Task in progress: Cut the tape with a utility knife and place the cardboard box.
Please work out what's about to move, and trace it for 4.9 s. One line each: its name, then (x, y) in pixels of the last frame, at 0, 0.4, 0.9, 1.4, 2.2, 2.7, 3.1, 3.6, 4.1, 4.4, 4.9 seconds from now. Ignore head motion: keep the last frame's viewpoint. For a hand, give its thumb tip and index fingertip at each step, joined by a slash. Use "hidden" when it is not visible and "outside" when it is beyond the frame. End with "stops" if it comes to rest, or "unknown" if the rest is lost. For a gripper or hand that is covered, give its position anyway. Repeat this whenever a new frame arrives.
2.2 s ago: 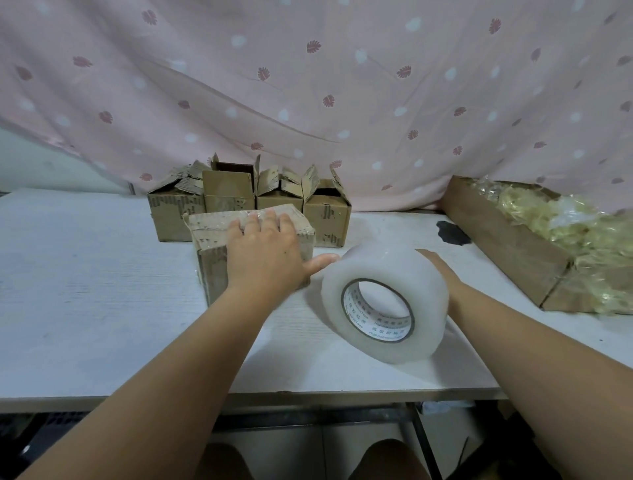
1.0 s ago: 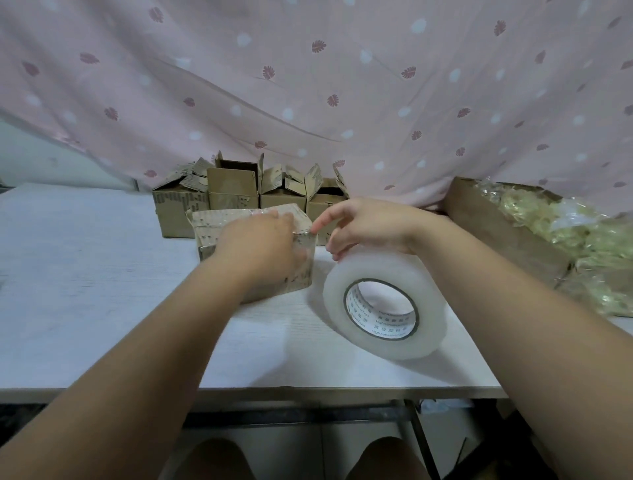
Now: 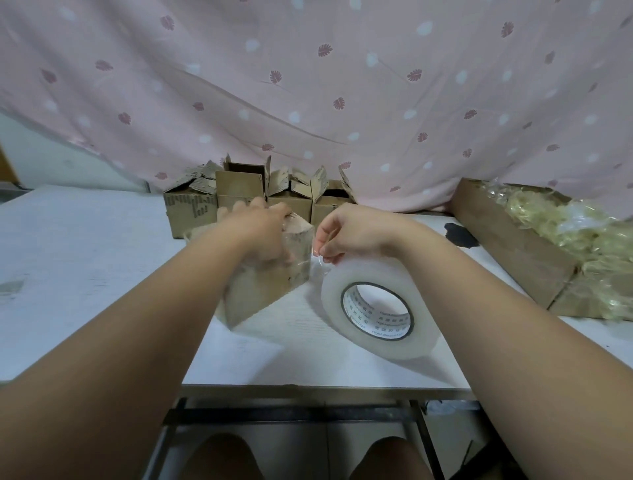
roll of clear packing tape: (380, 307) (380, 307) (380, 307) (328, 277) (342, 267) stops
tape-covered cardboard box: (259, 269) (195, 258) (165, 247) (165, 247) (165, 247) (165, 247) (165, 247) (165, 247) (165, 247) (165, 247) (174, 216)
left hand: (295, 256)/(287, 206) (238, 216)/(220, 200) (298, 264)/(295, 266) (283, 274)/(282, 278) (276, 265)/(272, 283) (272, 273)/(263, 282) (245, 287)/(258, 261) (301, 303)/(264, 272) (274, 293)/(279, 280) (215, 252)/(176, 221) (213, 242)/(162, 200)
right hand: (320, 250)/(316, 255) (310, 251)/(301, 259) (297, 257)/(290, 260) (301, 218)/(315, 217) (359, 282)/(373, 242) (350, 272)/(372, 246) (352, 272)/(371, 250) (352, 270)/(372, 251) (344, 265)/(389, 235) (287, 302)/(284, 278) (199, 311)/(229, 234)

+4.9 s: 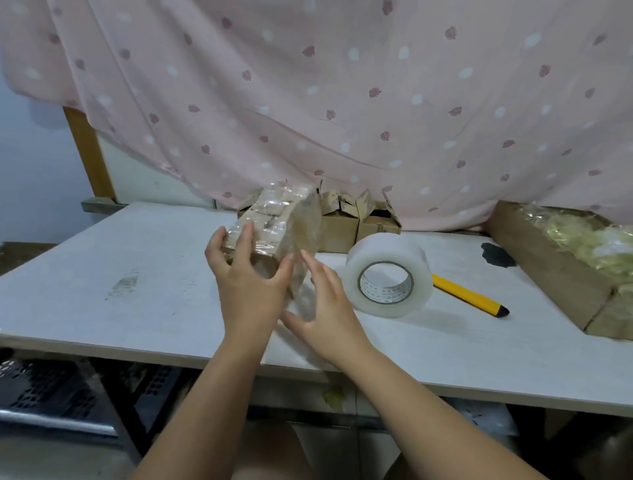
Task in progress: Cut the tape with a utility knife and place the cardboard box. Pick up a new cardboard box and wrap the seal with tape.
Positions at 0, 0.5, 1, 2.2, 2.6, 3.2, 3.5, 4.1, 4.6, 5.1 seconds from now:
tape-covered cardboard box: (277, 234) (416, 155) (490, 182) (427, 226) stops
small printed cardboard box: (378, 220) hidden hidden (381, 228) (378, 227) (392, 213) (350, 189) (305, 224) (307, 272) (301, 270)
left hand: (291, 253)/(254, 220) (395, 189)/(367, 133) (462, 168)/(454, 173) (401, 236)/(383, 209) (383, 246)/(384, 210) (391, 222)/(405, 200) (348, 199)/(357, 169) (304, 259)/(318, 230) (334, 295)/(331, 273) (332, 285)/(320, 274)
right hand: (277, 307)/(300, 248) (377, 207)/(423, 170) (465, 215)/(508, 183) (446, 241)/(456, 210) (425, 224)/(420, 214) (389, 288)/(406, 254) (390, 286)/(407, 257) (389, 283)/(405, 265) (387, 284)/(405, 265) (386, 279)/(402, 276)

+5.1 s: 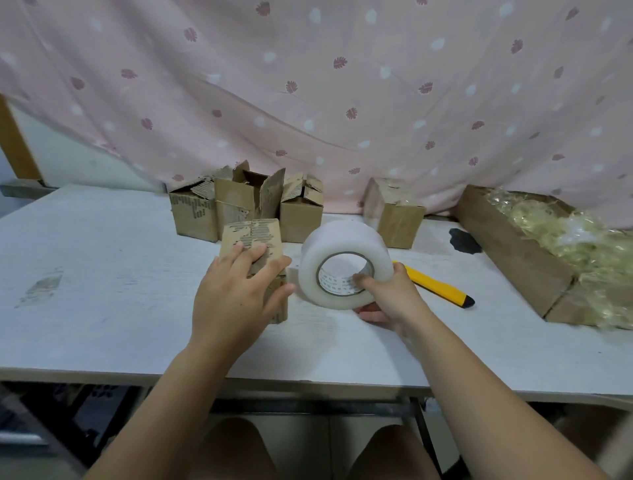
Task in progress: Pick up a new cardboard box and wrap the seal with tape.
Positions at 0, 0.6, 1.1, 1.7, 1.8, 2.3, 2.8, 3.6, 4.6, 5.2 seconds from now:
roll of clear packing tape: (344, 265) (326, 261) (324, 259) (331, 255) (336, 254) (434, 198) (406, 202) (364, 206) (341, 208) (338, 211)
small printed cardboard box: (253, 267) (242, 264) (239, 264) (242, 265) (243, 266) (309, 274) (329, 288) (325, 296) stops
left hand: (288, 284)/(278, 270) (274, 277)/(268, 270) (271, 280)/(263, 261) (273, 280)/(263, 262) (273, 283)/(261, 260) (337, 293)/(317, 267) (329, 265)/(337, 262) (295, 234)/(268, 217) (283, 252)/(248, 235) (287, 250)/(244, 230)
right hand: (351, 272)/(368, 268) (339, 265)/(343, 256) (326, 260)/(325, 259) (329, 254)/(326, 251) (330, 255)/(329, 242) (387, 209)/(372, 199) (383, 207)/(352, 210) (359, 204)/(334, 215) (349, 206)/(333, 218) (349, 208)/(332, 217)

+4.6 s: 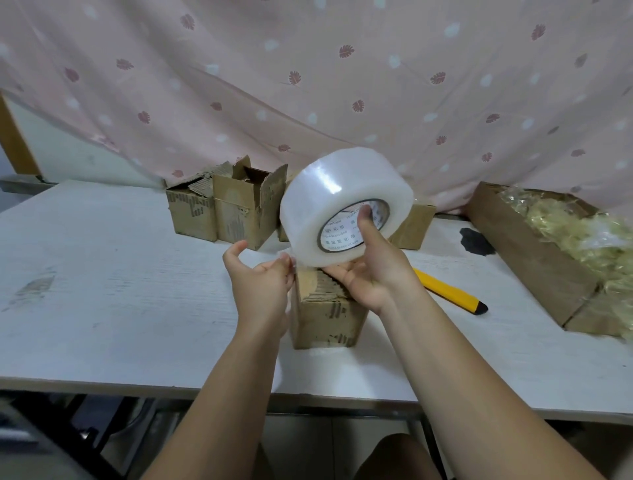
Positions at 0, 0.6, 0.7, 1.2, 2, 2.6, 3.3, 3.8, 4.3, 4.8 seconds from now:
left hand: (283, 254)/(247, 236) (287, 252)/(243, 230) (289, 254)/(243, 231) (287, 250)/(284, 244) (283, 255)/(290, 252) (273, 240)/(279, 230) (289, 255)/(278, 240) (277, 265)/(272, 244) (329, 278)/(291, 234) (332, 274)/(315, 242)
right hand: (354, 206)/(337, 219) (354, 208)/(336, 217) (352, 208)/(337, 214) (352, 207)/(336, 217) (355, 207)/(337, 220) (362, 205)/(336, 220) (354, 207)/(336, 220) (353, 207)/(334, 220) (354, 207)/(335, 218) (345, 220)/(333, 229)

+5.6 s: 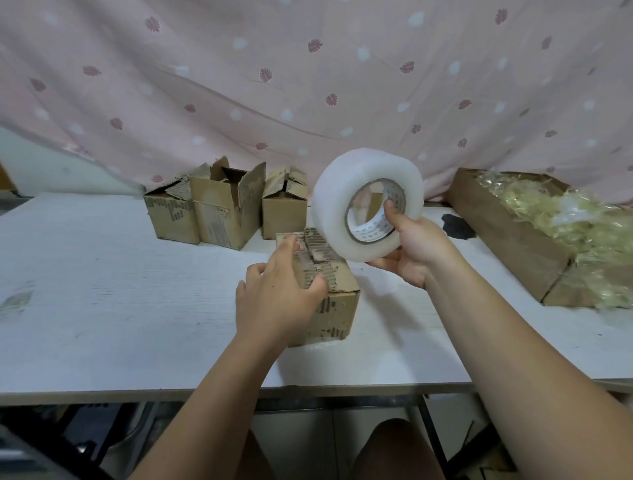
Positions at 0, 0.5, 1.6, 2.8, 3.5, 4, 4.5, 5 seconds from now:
roll of clear packing tape: (368, 205) (398, 246) (386, 236) (353, 213) (408, 253) (423, 213) (425, 195) (430, 250)
small printed cardboard box: (319, 287) (319, 287) (314, 278) (320, 296) (319, 291) (327, 293) stops
left hand: (316, 268)/(293, 227) (314, 269)/(302, 229) (347, 265)/(313, 221) (300, 277)/(299, 248) (298, 276)/(300, 246) (306, 276)/(305, 244) (311, 277)/(297, 236) (312, 276)/(301, 236)
right hand: (381, 201)/(374, 211) (395, 260)/(397, 256) (382, 252)/(400, 233) (358, 240)/(359, 218) (417, 266)/(421, 243) (443, 221)/(436, 194) (451, 196)/(438, 163) (452, 251)/(439, 228)

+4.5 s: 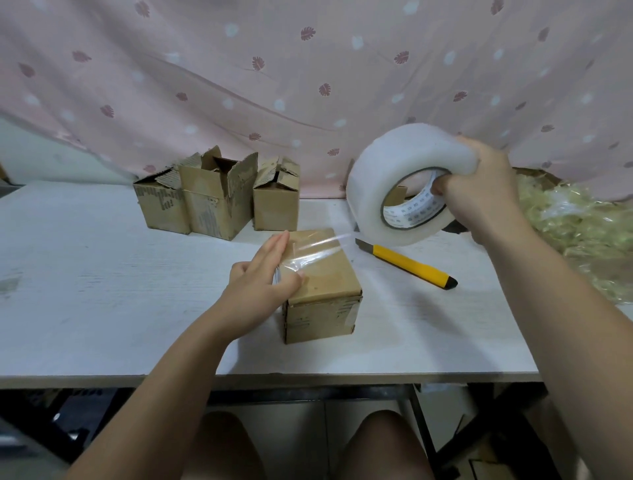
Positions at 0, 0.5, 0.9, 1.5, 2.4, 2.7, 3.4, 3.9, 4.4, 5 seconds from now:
roll of clear packing tape: (411, 185) (418, 242) (396, 256) (394, 261) (367, 220) (333, 203) (371, 200) (390, 237) stops
small printed cardboard box: (318, 284) (317, 285) (318, 285) (312, 279) (301, 279) (314, 290) (312, 282) stops
left hand: (297, 266)/(285, 226) (297, 266)/(289, 226) (323, 277)/(323, 241) (383, 285)/(345, 248) (305, 259)/(303, 224) (304, 270)/(301, 240) (304, 270)/(298, 244) (311, 241)/(306, 242) (308, 218)/(305, 236) (324, 219)/(304, 234)
right hand: (438, 187)/(425, 153) (440, 243)/(428, 220) (426, 253)/(412, 226) (422, 261)/(418, 232) (369, 234)/(377, 231) (334, 222)/(336, 224) (362, 230)/(362, 223) (378, 264)/(382, 257) stops

